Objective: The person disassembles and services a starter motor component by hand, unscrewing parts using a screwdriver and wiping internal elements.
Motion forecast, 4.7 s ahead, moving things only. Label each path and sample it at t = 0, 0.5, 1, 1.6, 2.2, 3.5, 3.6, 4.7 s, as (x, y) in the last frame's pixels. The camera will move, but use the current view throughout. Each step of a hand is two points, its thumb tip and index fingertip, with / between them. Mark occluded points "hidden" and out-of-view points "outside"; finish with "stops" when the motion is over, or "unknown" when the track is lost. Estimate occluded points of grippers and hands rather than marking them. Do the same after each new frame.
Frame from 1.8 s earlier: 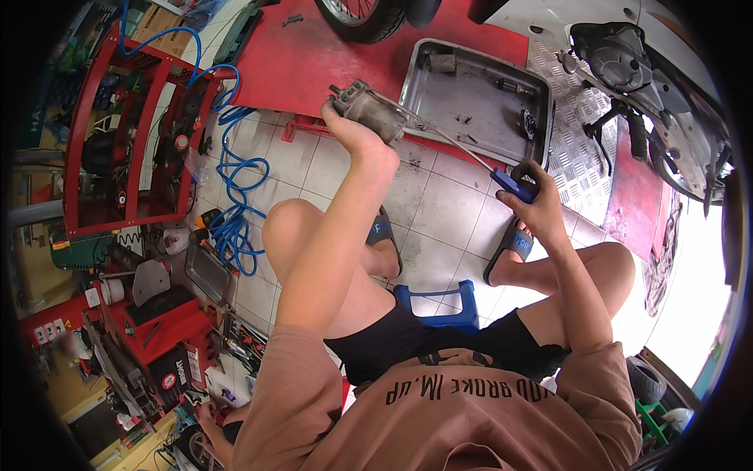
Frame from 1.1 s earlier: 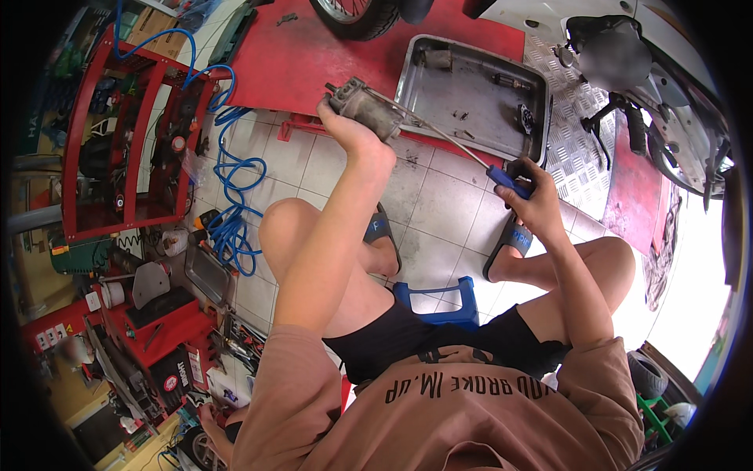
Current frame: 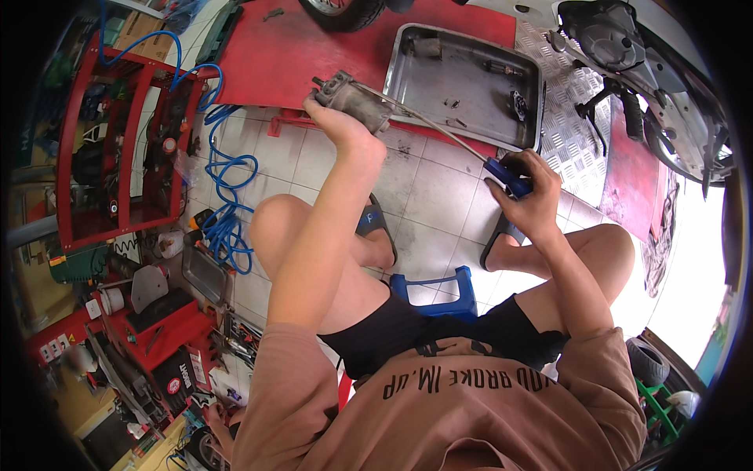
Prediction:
long blue-handled screwdriver: (454, 139) (456, 140) (453, 143) (459, 142) (456, 146) (478, 137) (478, 136) (488, 133)
right hand: (495, 173)/(505, 160) (501, 178)/(510, 166) (491, 183)/(498, 167) (493, 181)/(501, 165) (487, 184)/(493, 169) (502, 155)/(508, 153) (502, 155)/(508, 153) (508, 153)/(519, 152)

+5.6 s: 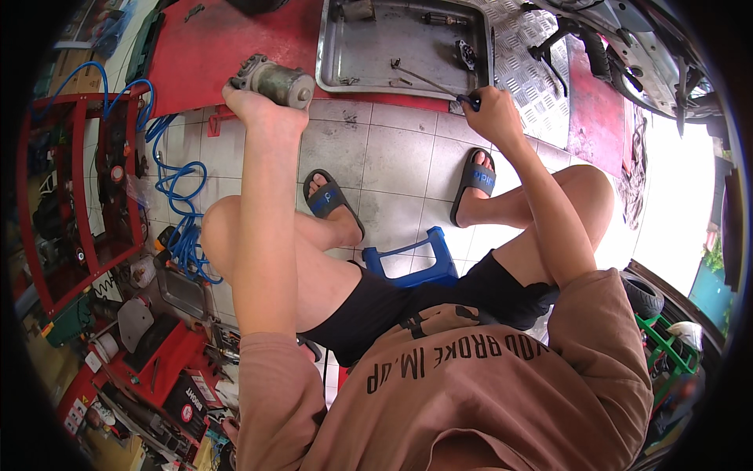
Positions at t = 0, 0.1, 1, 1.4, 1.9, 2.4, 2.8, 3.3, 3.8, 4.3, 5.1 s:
long blue-handled screwdriver: (439, 87) (439, 87) (436, 81) (431, 78) stops
right hand: (466, 104)/(477, 102) (466, 104)/(478, 102) (464, 100)/(474, 99) (459, 97)/(468, 95) stops

